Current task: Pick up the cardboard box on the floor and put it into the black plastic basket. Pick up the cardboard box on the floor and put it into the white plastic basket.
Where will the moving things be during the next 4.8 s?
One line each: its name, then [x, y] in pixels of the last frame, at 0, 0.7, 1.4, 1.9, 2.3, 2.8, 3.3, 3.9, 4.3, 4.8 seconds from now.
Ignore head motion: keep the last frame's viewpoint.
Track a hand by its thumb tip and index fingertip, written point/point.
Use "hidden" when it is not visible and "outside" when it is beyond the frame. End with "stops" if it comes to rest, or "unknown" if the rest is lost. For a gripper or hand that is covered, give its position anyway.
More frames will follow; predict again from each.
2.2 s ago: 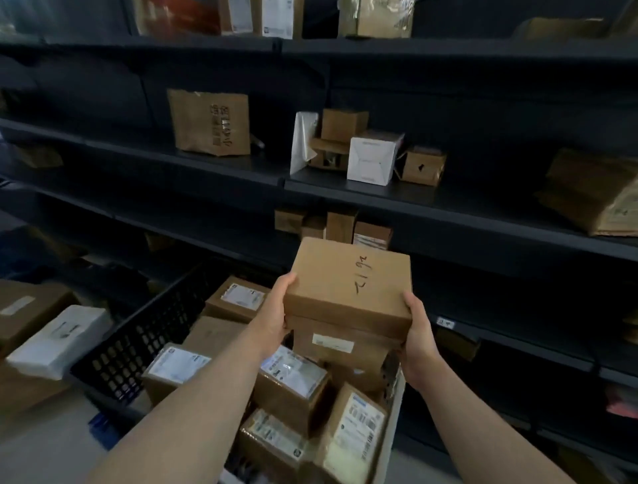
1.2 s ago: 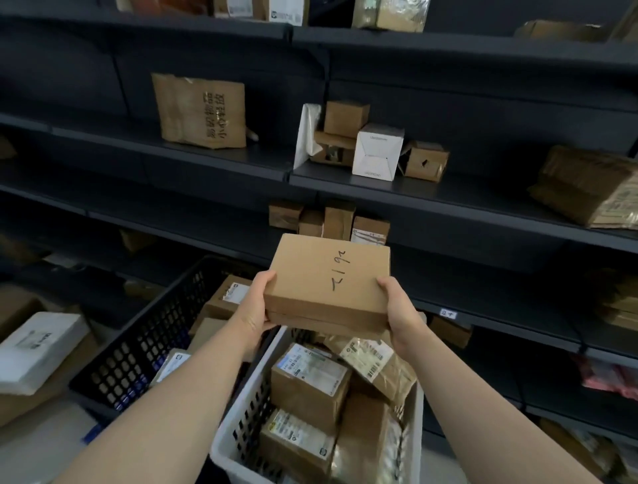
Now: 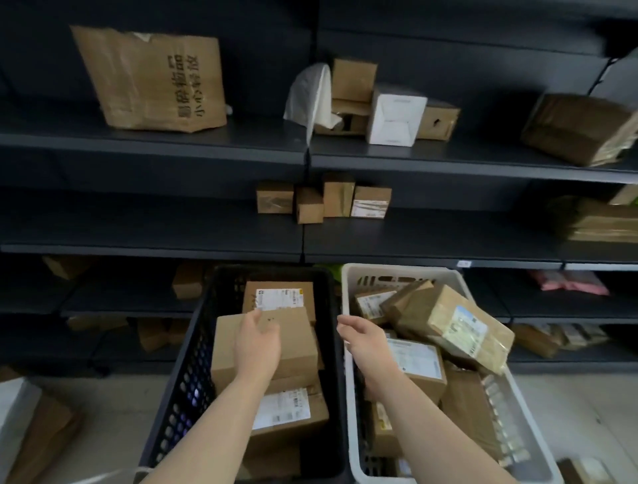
brown box marked 2612: [265, 347] [366, 387] stops
left hand: [271, 318]/[263, 305] outside outside outside outside outside outside outside outside [611, 472]/outside
right hand: [340, 326]/[336, 316] outside outside outside outside outside outside outside outside outside

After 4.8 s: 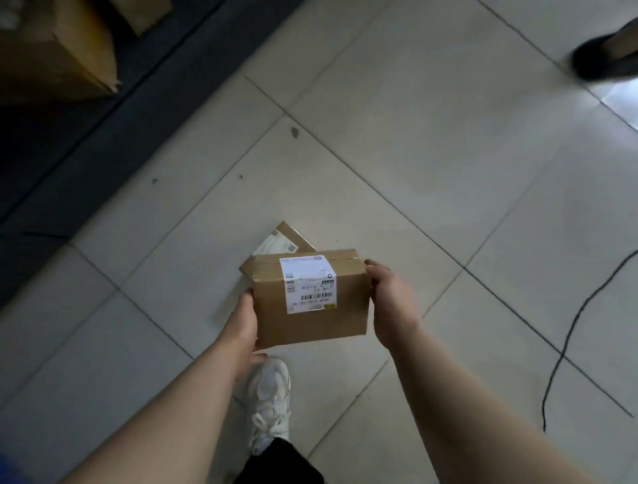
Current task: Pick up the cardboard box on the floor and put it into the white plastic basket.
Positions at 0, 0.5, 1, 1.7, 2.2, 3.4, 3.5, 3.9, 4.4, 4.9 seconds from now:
brown box with white and yellow label over its edge: [310, 297] [276, 254] [258, 246] outside hidden hidden hidden hidden hidden hidden
small brown box with pale green label: [277, 245] hidden hidden [116, 239] hidden hidden hidden hidden hidden hidden
left hand: [251, 290]/[277, 304] [219, 263]/[250, 283] [210, 254]/[235, 253] unknown
right hand: [361, 272]/[351, 264] [286, 232]/[304, 228] [279, 222]/[282, 231] outside/[21, 6] unknown

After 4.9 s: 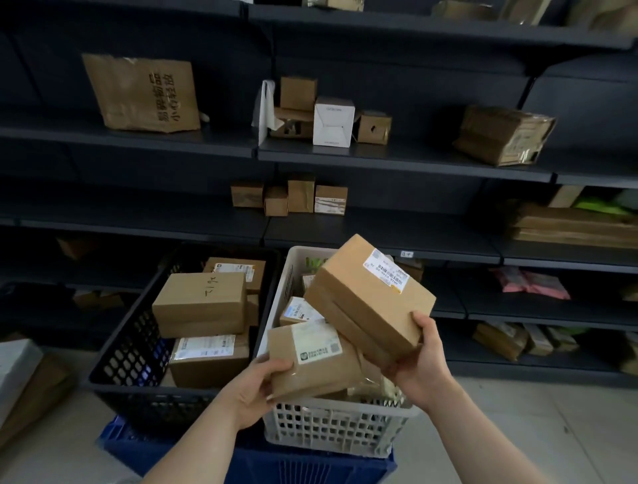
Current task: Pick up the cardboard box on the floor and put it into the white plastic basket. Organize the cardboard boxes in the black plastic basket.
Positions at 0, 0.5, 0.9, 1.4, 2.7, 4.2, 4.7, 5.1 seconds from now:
brown box marked 2612: [200, 302] [200, 302] [200, 302] [200, 302] [200, 302] [204, 298] [220, 259] [223, 261]
brown box with white and yellow label over its edge: [370, 299] [395, 320] [389, 340] [414, 295] [386, 257] [379, 253] stops
small brown box with pale green label: [312, 359] [296, 354] [300, 360] [313, 332] [302, 265] stops
left hand: [295, 368]/[288, 357] [298, 369]/[262, 348] [299, 357]/[288, 372] [289, 327]/[292, 335] [311, 268]/[272, 267] [164, 288]/[163, 292] [186, 247]/[186, 249] [188, 273]/[178, 277]
right hand: [408, 314]/[387, 321] [417, 351]/[418, 349] [400, 356]/[400, 367] [443, 318]/[426, 326] [379, 256]/[412, 273] [234, 293]/[235, 297] [243, 264]/[258, 263] [240, 288]/[262, 294]

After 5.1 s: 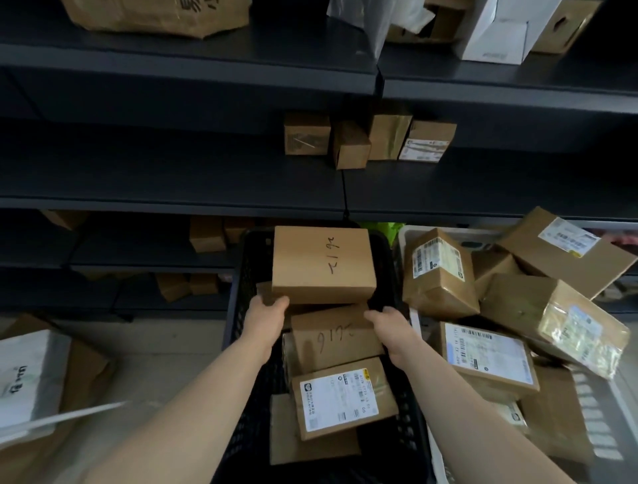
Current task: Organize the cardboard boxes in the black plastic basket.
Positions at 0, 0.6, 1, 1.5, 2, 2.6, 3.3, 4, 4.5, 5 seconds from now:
brown box marked 2618: [344, 398] [329, 422] [313, 422] [305, 422] [296, 410] [275, 414] [272, 416] [271, 423] stops
left hand: [285, 295]/[261, 292] [277, 371]/[284, 387] [254, 375]/[260, 375] [253, 394]/[264, 398] [256, 365]/[247, 340] [249, 367]/[240, 366] [249, 417]/[232, 370] [256, 417]/[253, 395] [270, 405]/[265, 383] [296, 401]/[280, 349]
right hand: [364, 312]/[382, 308] [376, 375]/[371, 396] [375, 392]/[371, 405] [367, 399]/[360, 401] [331, 398]/[338, 400] [297, 414]/[311, 434] [305, 419]/[295, 433] [321, 420]/[307, 415] [362, 360]/[360, 341] [349, 353]/[327, 313]

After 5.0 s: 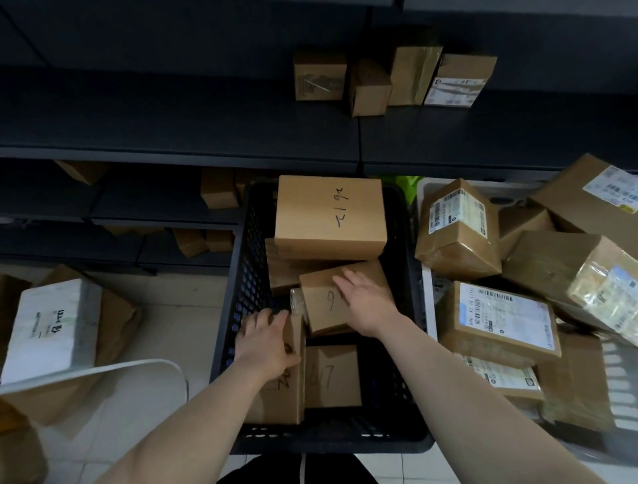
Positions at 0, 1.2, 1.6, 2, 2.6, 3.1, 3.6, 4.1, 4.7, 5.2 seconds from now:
brown box marked 2612: [330, 216] [330, 216] [330, 216] [330, 216] [330, 216] [330, 216] [324, 231] [317, 285] [309, 279] [294, 239]
brown box marked 2618: [276, 371] [273, 373] [273, 373] [273, 373] [290, 368] [287, 361] stops
brown box marked 2616: [345, 296] [356, 316] [348, 332] [364, 364] [363, 370] [363, 363] stops
left hand: [300, 353]/[285, 303] [291, 359]/[281, 302] [289, 357]/[276, 302] [289, 360]/[284, 305] [300, 364]/[293, 306] [307, 309]/[274, 268] [272, 210]/[265, 217] [253, 256]/[255, 260] [275, 265]/[233, 277] [266, 208]/[230, 189]
right hand: [355, 310]/[334, 269] [339, 349]/[325, 272] [320, 355]/[342, 268] [326, 353]/[381, 300] [327, 357]/[379, 309] [341, 292]/[391, 258] [375, 219]/[378, 227] [359, 262]/[362, 268] [343, 307]/[378, 284] [342, 258]/[373, 250]

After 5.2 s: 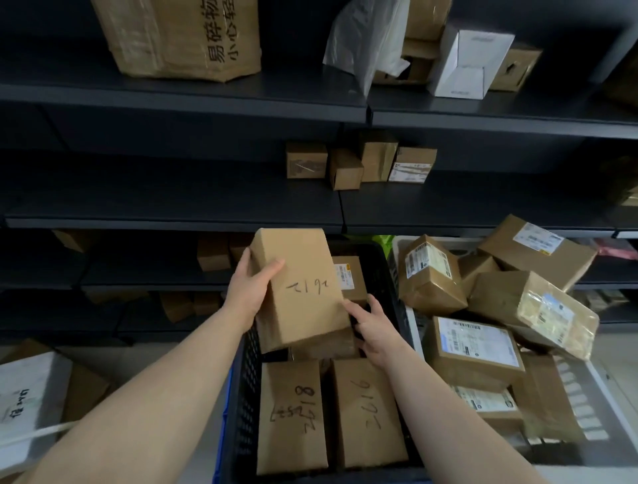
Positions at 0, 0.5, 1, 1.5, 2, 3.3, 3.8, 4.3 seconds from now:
brown box marked 2612: [299, 287] [285, 281] [270, 269] [269, 272] [267, 274] [270, 280] [263, 271] [268, 273]
brown box with white shipping label and scribble: [346, 277] [341, 271] [322, 276] [320, 267] [325, 265] [352, 296] [338, 296] [344, 283]
left hand: [283, 260]/[249, 247] [295, 251]/[256, 236] [279, 239]/[241, 221] [275, 240]/[235, 223] [278, 242]/[236, 224] [279, 254]/[235, 232] [267, 243]/[224, 228] [274, 242]/[234, 230]
right hand: [342, 300]/[364, 294] [351, 295]/[366, 293] [322, 293]/[326, 301] [319, 285]/[322, 294] [332, 278]/[335, 291] [354, 271]/[383, 246] [337, 281]/[352, 255] [365, 284]/[356, 254]

